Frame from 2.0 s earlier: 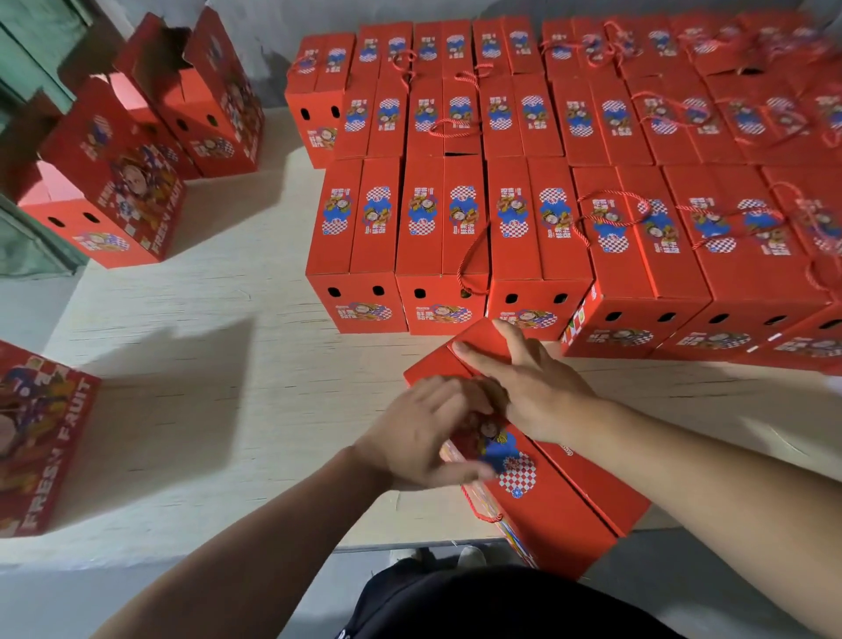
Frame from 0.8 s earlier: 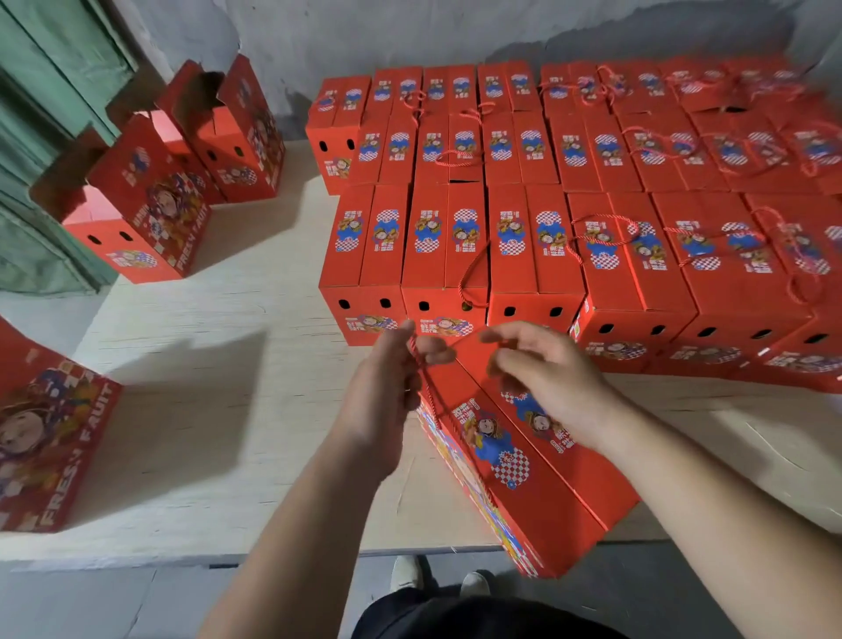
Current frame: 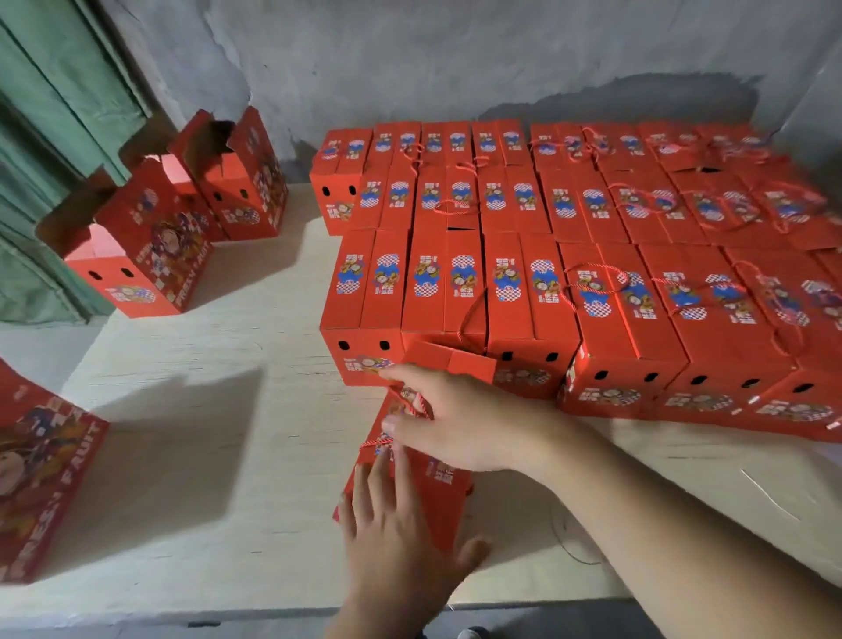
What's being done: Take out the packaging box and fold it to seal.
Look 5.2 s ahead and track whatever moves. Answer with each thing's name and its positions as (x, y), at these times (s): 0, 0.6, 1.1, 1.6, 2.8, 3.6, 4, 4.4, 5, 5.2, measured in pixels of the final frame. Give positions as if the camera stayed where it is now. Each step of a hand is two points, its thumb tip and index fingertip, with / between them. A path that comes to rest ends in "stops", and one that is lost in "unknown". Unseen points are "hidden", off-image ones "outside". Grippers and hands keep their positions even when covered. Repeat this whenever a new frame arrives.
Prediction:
red fruit gift box: (418, 448) (326, 460) (258, 325) (315, 229) stops
red fruit gift box: (39, 474) (39, 474) (39, 474) (39, 474) outside (162, 438) (383, 434) (460, 445) (399, 443) (397, 445)
left hand: (487, 528)/(392, 435) (339, 532)/(333, 480) (293, 375)/(248, 330) (329, 235)/(321, 229) outside (212, 448)/(207, 444) (387, 474)/(405, 460) (422, 431)/(430, 419) (298, 446)/(339, 433) (347, 464)/(339, 429)
right hand: (383, 413)/(375, 367) (346, 492)/(355, 445) (269, 332)/(282, 312) (335, 277)/(350, 258) outside (257, 410)/(291, 418) (471, 442)/(484, 463) (550, 443)/(535, 420) (500, 425)/(499, 419) (490, 418)/(497, 421)

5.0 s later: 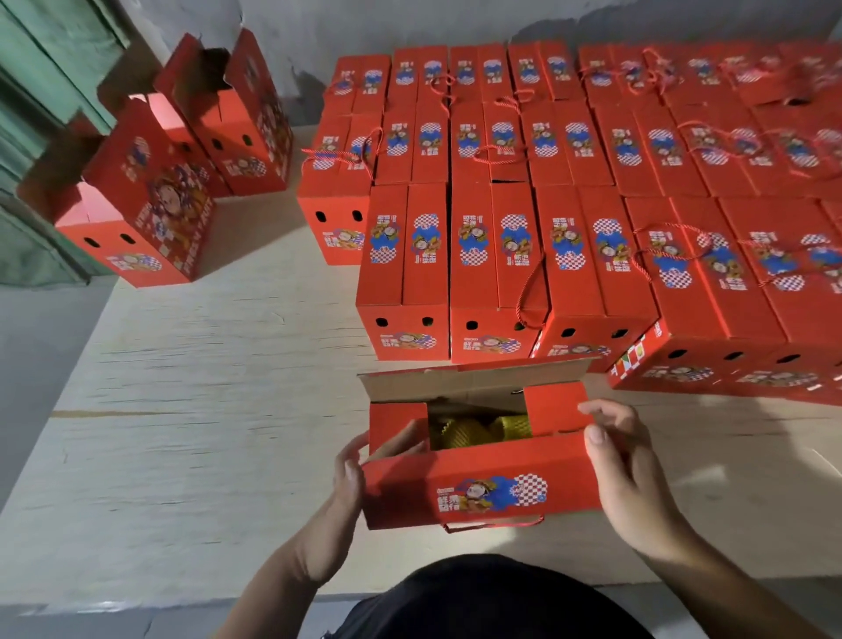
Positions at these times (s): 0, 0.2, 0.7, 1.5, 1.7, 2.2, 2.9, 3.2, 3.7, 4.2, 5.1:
red fruit gift box: (480, 455) (476, 452) (482, 453) (485, 454) (485, 455) (490, 457) (489, 457) (483, 456) (486, 455) (475, 450) (426, 429)
left hand: (364, 460)/(395, 429) (415, 473)/(398, 428) (415, 442)/(407, 451) (434, 439)/(355, 381) (430, 459)/(380, 384) (432, 446)/(430, 383) (438, 446)/(381, 381) (432, 441)/(374, 378) (341, 468)/(367, 473) (503, 497)/(500, 500) (356, 453)/(302, 443)
right hand: (590, 428)/(578, 415) (570, 415)/(572, 414) (550, 418)/(570, 436) (525, 357)/(554, 348) (504, 435)/(504, 374) (494, 439)/(474, 377) (511, 419)/(524, 375) (489, 426)/(506, 377) (472, 376)/(516, 406) (470, 446)/(453, 435) (380, 339)/(348, 350)

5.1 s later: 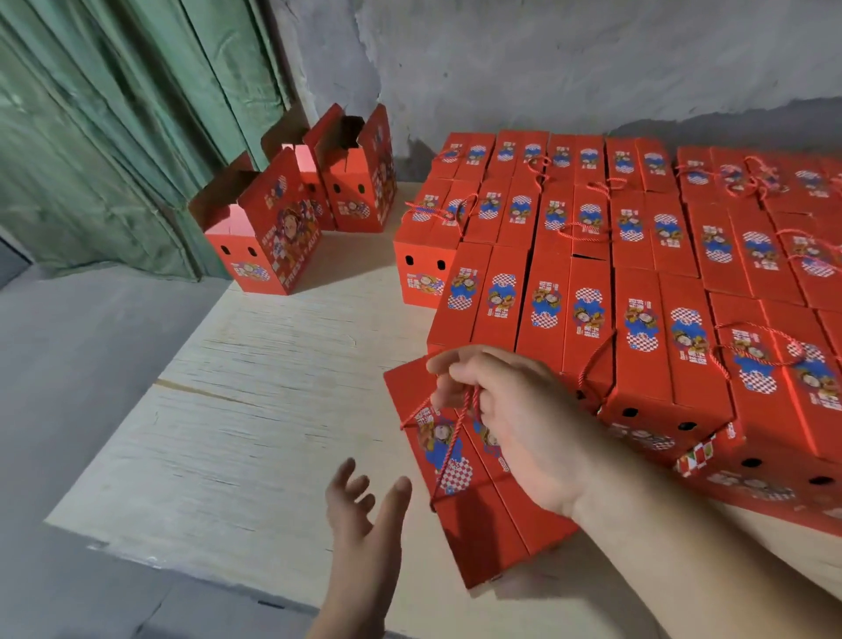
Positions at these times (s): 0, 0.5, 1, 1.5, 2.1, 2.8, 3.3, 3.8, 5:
red fruit gift box: (474, 468) (419, 478) (355, 353) (400, 311) (404, 298) (413, 304) (403, 302) stops
red fruit gift box: (261, 224) (261, 224) (261, 224) (261, 224) (261, 224) (261, 224) (257, 215) (288, 241) (484, 486)
left hand: (408, 472)/(361, 452) (411, 539)/(380, 494) (324, 371)/(334, 370) (368, 306)/(369, 313) (375, 296)/(377, 302) (357, 279)/(363, 265) (265, 225)/(260, 187) (289, 268)/(281, 233) (460, 379)/(474, 365)
right hand: (457, 370)/(430, 373) (386, 364)/(369, 360) (341, 278)/(332, 271) (421, 296)/(440, 259) (386, 342)/(408, 285) (368, 282)/(371, 259) (351, 269)/(360, 253) (339, 277)/(349, 260) (570, 392)/(569, 370)

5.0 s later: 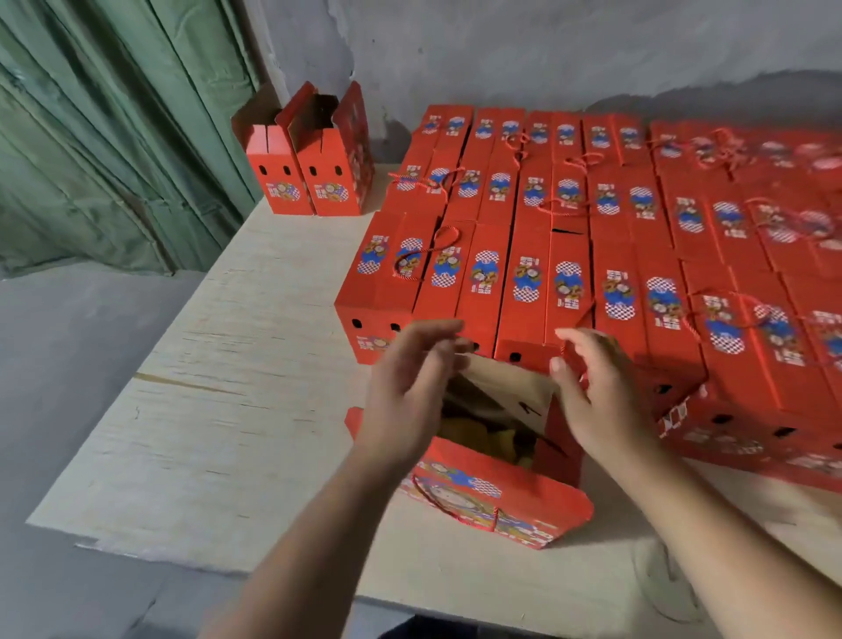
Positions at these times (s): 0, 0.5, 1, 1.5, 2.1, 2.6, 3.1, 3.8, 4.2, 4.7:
left hand: (446, 349)/(459, 335) (395, 399)/(412, 406) (390, 408)/(393, 407) (410, 425)/(403, 428) (418, 423)/(397, 434) (417, 418)/(376, 366) (402, 411)/(388, 376) (434, 409)/(422, 376) (440, 424)/(433, 382) (442, 434)/(449, 379)
right hand: (554, 359)/(551, 338) (529, 425)/(570, 411) (540, 474)/(530, 452) (534, 442)/(530, 439) (509, 448)/(532, 457) (504, 438)/(572, 354) (517, 433)/(556, 393) (513, 441)/(512, 385) (514, 438)/(507, 387) (508, 447)/(508, 394)

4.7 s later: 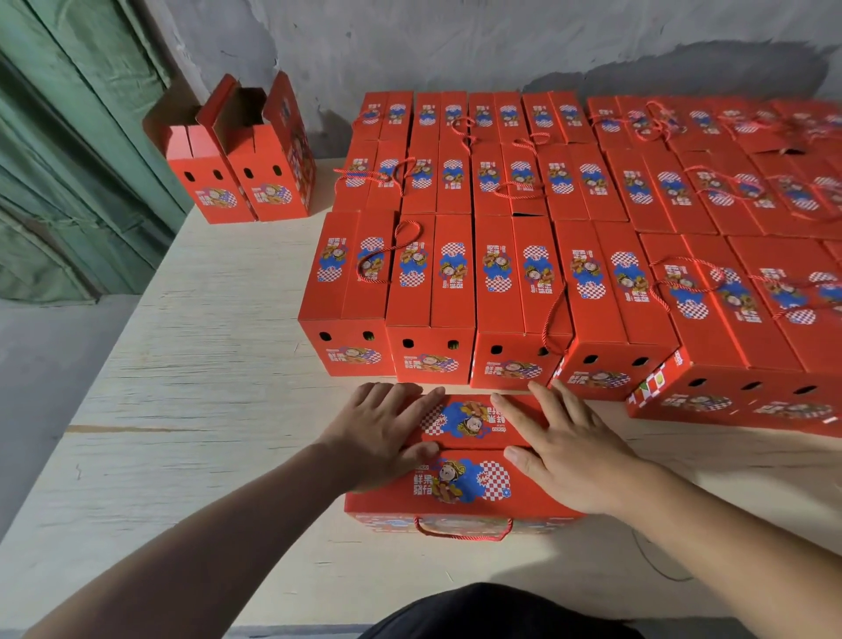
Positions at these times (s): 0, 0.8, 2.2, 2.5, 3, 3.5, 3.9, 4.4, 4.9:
red fruit gift box: (464, 464) (464, 460) (452, 460) (455, 461) (359, 457) (332, 465) (267, 429) (266, 408) (255, 253)
left hand: (439, 444)/(436, 383) (376, 467)/(322, 456) (384, 465)/(354, 433) (420, 481)/(365, 456) (323, 452)/(307, 421) (300, 503)/(286, 475) (226, 445)/(223, 432) (230, 413)/(253, 401) (208, 285)/(221, 250)
right hand: (510, 448)/(500, 391) (479, 386)/(519, 414) (440, 365)/(444, 395) (478, 406)/(488, 370) (369, 478)/(387, 416) (344, 555)/(353, 448) (284, 495)/(305, 377) (271, 461)/(303, 371) unknown

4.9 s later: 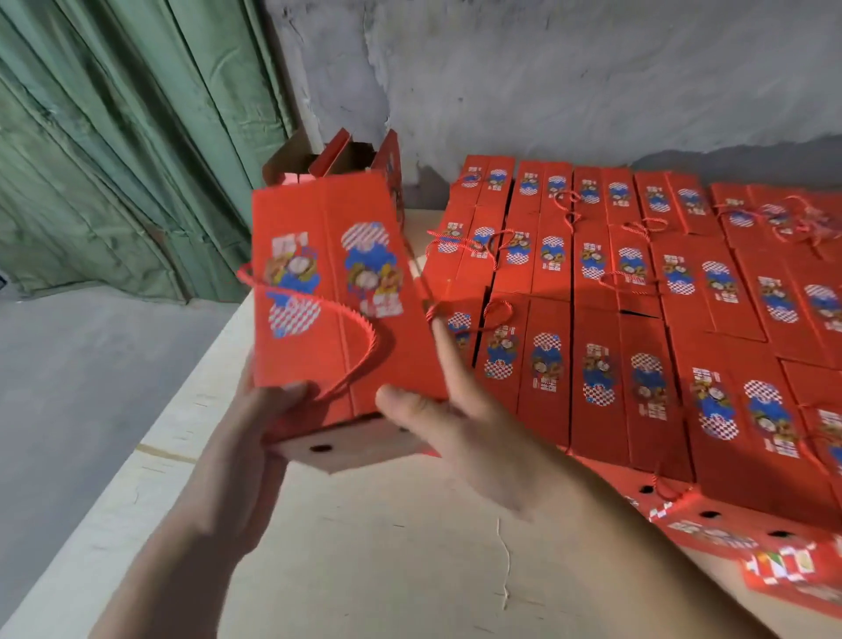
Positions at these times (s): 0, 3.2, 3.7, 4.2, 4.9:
red fruit gift box: (342, 316) (543, 299) stops
red fruit gift box: (368, 161) (362, 226) (317, 341) (372, 560) outside
left hand: (305, 394)/(321, 345) (388, 253)/(377, 257) (353, 444)/(341, 443) (499, 620)/(491, 588) (376, 565)/(418, 540)

